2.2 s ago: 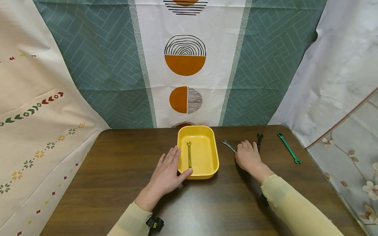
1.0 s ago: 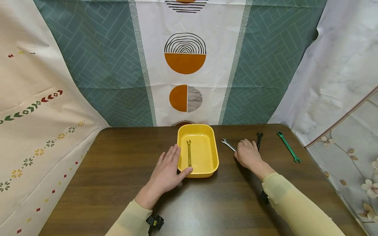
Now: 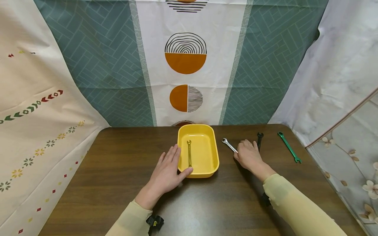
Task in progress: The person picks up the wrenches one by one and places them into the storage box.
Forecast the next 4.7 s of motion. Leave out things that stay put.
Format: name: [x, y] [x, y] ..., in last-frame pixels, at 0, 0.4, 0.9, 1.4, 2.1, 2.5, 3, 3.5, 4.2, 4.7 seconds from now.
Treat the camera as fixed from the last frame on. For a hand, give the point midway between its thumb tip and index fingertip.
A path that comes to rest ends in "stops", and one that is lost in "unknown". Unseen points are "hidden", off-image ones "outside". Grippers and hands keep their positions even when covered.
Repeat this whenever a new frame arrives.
silver wrench: [234, 149] [233, 150] [235, 151] [234, 150] [228, 146] [224, 146] [218, 146] [212, 146] [208, 147] [204, 148]
right hand: [237, 153] [236, 154] [236, 154] [234, 154] [229, 153] [225, 152] [219, 152] [213, 153] [208, 153] [205, 153]

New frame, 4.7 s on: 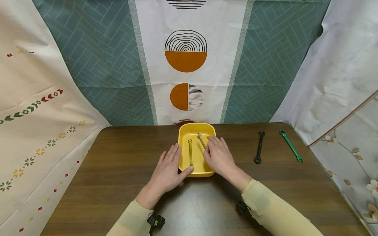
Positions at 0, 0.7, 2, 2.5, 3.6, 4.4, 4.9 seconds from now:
silver wrench: [205, 147] [202, 148] [200, 152] [200, 154] [196, 156] stops
right hand: [206, 152] [203, 153] [201, 151] [202, 156] [198, 159] [195, 160] [194, 153]

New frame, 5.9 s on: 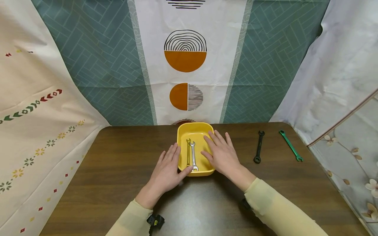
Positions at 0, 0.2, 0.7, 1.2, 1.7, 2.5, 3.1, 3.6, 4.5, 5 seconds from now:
right hand: [202, 145] [205, 144] [212, 142] unknown

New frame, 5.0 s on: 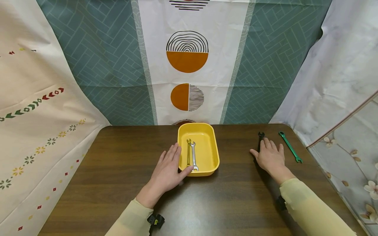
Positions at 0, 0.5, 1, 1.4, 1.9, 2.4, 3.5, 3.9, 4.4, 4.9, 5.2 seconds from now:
black wrench: [259, 147] [259, 147] [258, 147] [257, 147] [253, 147] [252, 147] [253, 146] [253, 147] [253, 148] stops

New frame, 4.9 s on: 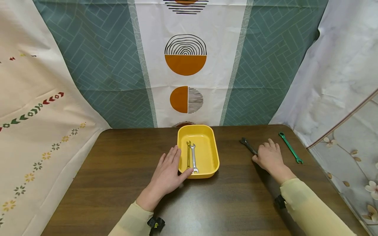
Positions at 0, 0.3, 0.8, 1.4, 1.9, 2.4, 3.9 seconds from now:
black wrench: [253, 150] [252, 151] [250, 151] [245, 150] [240, 147] [236, 145] [219, 143]
right hand: [257, 154] [256, 155] [252, 155] [247, 158] [242, 155] [237, 154] [219, 149]

